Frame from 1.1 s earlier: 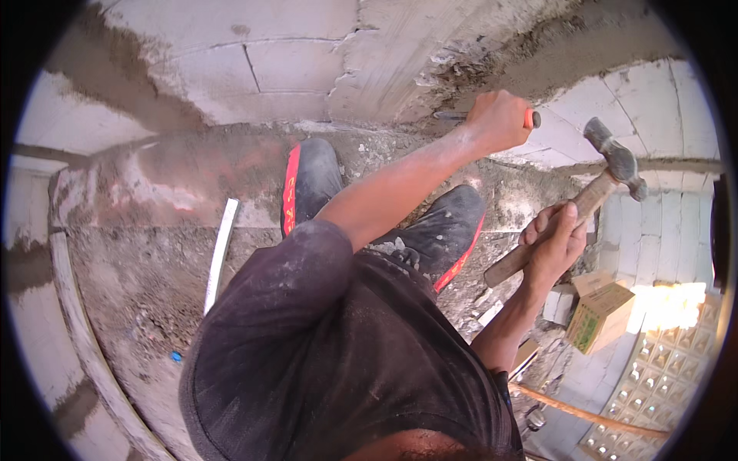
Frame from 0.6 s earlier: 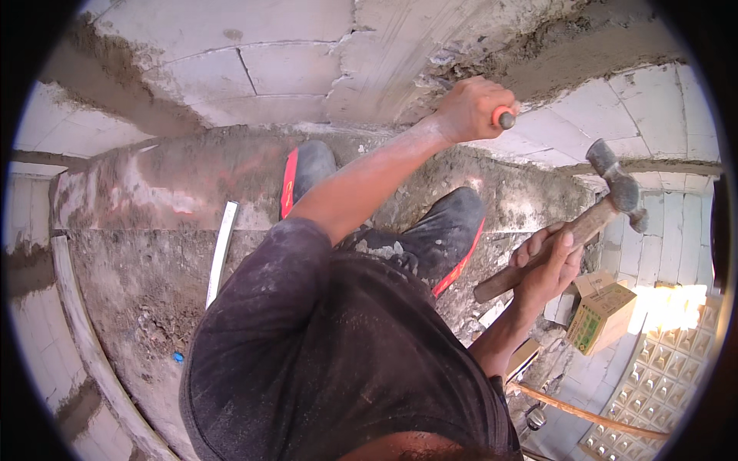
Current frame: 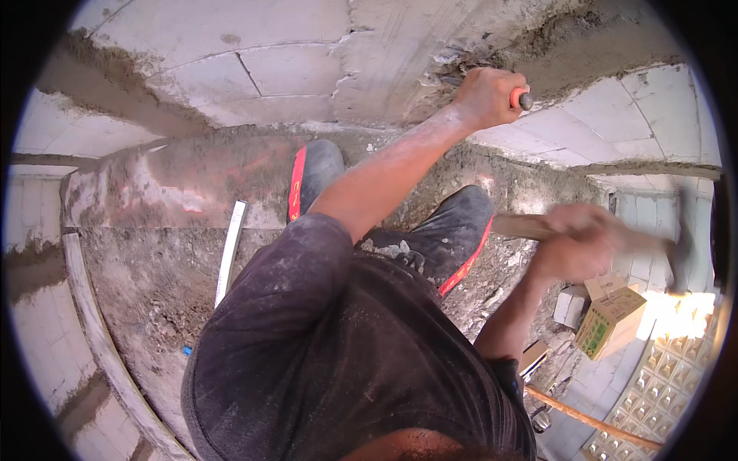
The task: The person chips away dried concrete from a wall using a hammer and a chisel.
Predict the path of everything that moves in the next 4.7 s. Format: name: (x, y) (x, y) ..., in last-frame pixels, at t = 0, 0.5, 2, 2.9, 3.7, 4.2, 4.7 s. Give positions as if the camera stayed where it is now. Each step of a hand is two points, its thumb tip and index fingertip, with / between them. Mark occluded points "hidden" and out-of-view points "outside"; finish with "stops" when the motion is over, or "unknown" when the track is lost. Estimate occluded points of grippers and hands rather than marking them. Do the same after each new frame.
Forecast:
hammer with wooden handle: (611, 237) (551, 156) (589, 214) (616, 237) (559, 196) (605, 241) (591, 237)
left hand: (523, 99)/(517, 93) (521, 87)/(514, 84) (513, 118)/(500, 113) (520, 103)/(512, 98) (505, 108)/(497, 101) stops
right hand: (591, 217)/(585, 200) (558, 177)/(548, 178) (591, 213)/(569, 213) (623, 232)/(604, 215) (558, 196)/(543, 199) (612, 232)/(595, 221) (592, 216)/(577, 209)

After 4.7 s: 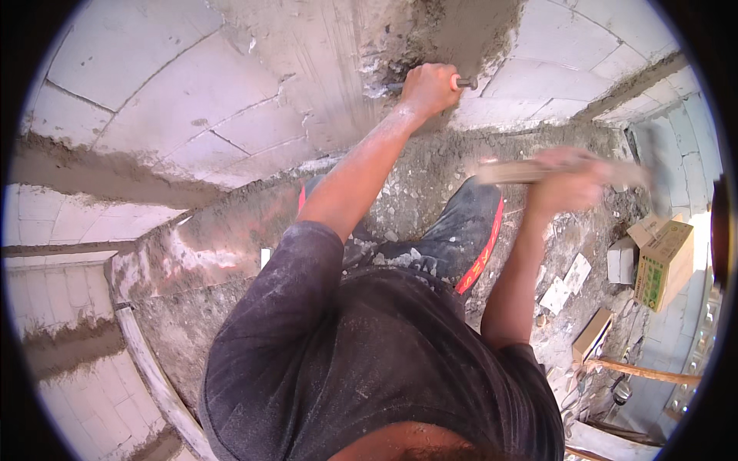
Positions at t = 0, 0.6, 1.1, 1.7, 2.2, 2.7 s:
hammer with wooden handle: (582, 173) (516, 186) (510, 224) (474, 246) (479, 244) (494, 219)
steel chisel with orange grip: (430, 84) (425, 96) (422, 139) (399, 157) (417, 143) (401, 115)
left hand: (455, 83)/(448, 79) (454, 99)/(445, 96) (450, 142)/(438, 142) (421, 169)/(414, 168) (443, 155)/(427, 153) (437, 117)/(417, 118)
right hand: (572, 149)/(556, 150) (506, 182)/(502, 197) (511, 218)/(500, 230) (474, 235)/(465, 246) (476, 235)/(467, 246) (489, 216)/(480, 228)

